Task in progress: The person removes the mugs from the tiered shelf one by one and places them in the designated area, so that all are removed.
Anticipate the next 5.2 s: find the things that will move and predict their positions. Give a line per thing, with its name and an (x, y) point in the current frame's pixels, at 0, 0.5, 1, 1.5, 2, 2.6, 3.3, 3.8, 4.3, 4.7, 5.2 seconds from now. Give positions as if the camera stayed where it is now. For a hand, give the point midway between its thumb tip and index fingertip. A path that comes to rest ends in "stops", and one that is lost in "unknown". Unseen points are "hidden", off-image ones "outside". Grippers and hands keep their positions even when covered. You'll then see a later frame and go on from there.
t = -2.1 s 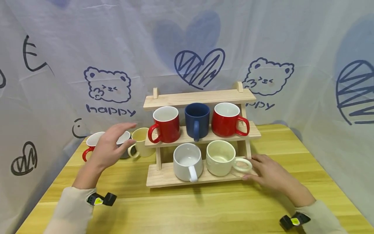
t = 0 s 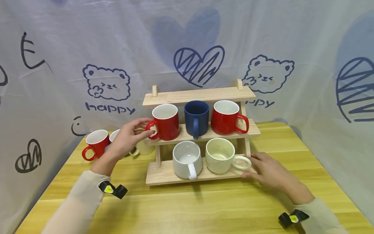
tall red mug: (166, 122) (165, 123) (162, 126) (148, 121) (124, 119) (92, 119) (68, 126) (67, 132) (66, 136) (70, 142) (76, 145)
left hand: (153, 126) (151, 126) (148, 127) (133, 124) (109, 122) (79, 123) (58, 130) (57, 136) (59, 139) (64, 146) (69, 149)

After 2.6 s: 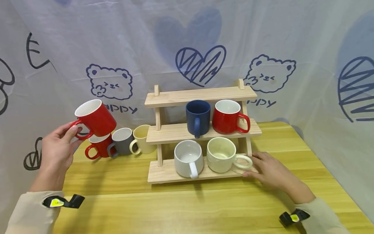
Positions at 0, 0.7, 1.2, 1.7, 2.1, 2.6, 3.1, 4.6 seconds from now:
tall red mug: (95, 118) (72, 124) (71, 131) (70, 134) (74, 140) (80, 143) stops
left hand: (83, 122) (62, 129) (61, 134) (63, 138) (68, 144) (73, 147) (75, 149) (100, 138)

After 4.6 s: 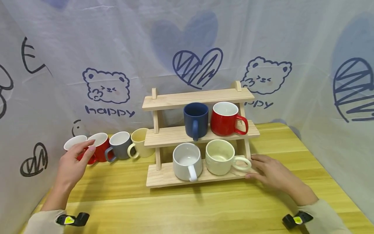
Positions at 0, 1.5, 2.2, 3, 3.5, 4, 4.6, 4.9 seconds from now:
dark blue mug: (196, 120) (196, 120) (197, 119) (196, 121) (195, 123) (191, 124) (172, 123) (156, 125)
left hand: (98, 142) (182, 137) (195, 128) (186, 126) (181, 126) (177, 126) (157, 128) (141, 131)

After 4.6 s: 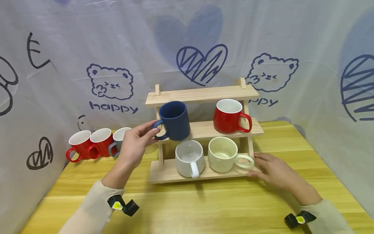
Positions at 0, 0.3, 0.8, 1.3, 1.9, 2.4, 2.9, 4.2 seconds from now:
dark blue mug: (175, 120) (159, 122) (137, 125) (124, 134) (124, 144) (130, 152) (136, 157) (140, 160)
left hand: (160, 125) (144, 128) (124, 133) (111, 141) (112, 151) (118, 158) (125, 162) (130, 163)

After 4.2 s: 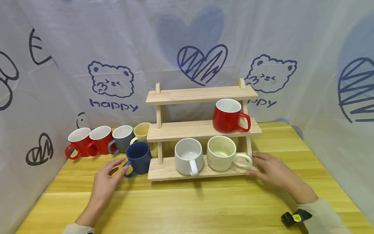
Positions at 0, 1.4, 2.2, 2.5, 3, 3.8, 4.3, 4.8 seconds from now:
wide tapered red mug: (227, 116) (227, 116) (227, 116) (227, 116) (228, 113) (225, 114) (221, 115) (218, 117)
left hand: (129, 160) (197, 140) (232, 126) (241, 124) (247, 124) (236, 126) (224, 123) (211, 123)

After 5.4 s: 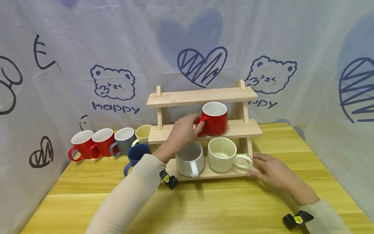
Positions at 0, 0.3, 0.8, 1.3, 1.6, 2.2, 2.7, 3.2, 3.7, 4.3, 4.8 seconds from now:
wide tapered red mug: (214, 119) (213, 119) (207, 120) (196, 118) (184, 116) (153, 121) (125, 130) (109, 143) (103, 148) (103, 153) (109, 159)
left hand: (201, 121) (199, 120) (192, 120) (181, 117) (167, 116) (135, 121) (108, 132) (92, 145) (87, 151) (88, 154) (96, 160)

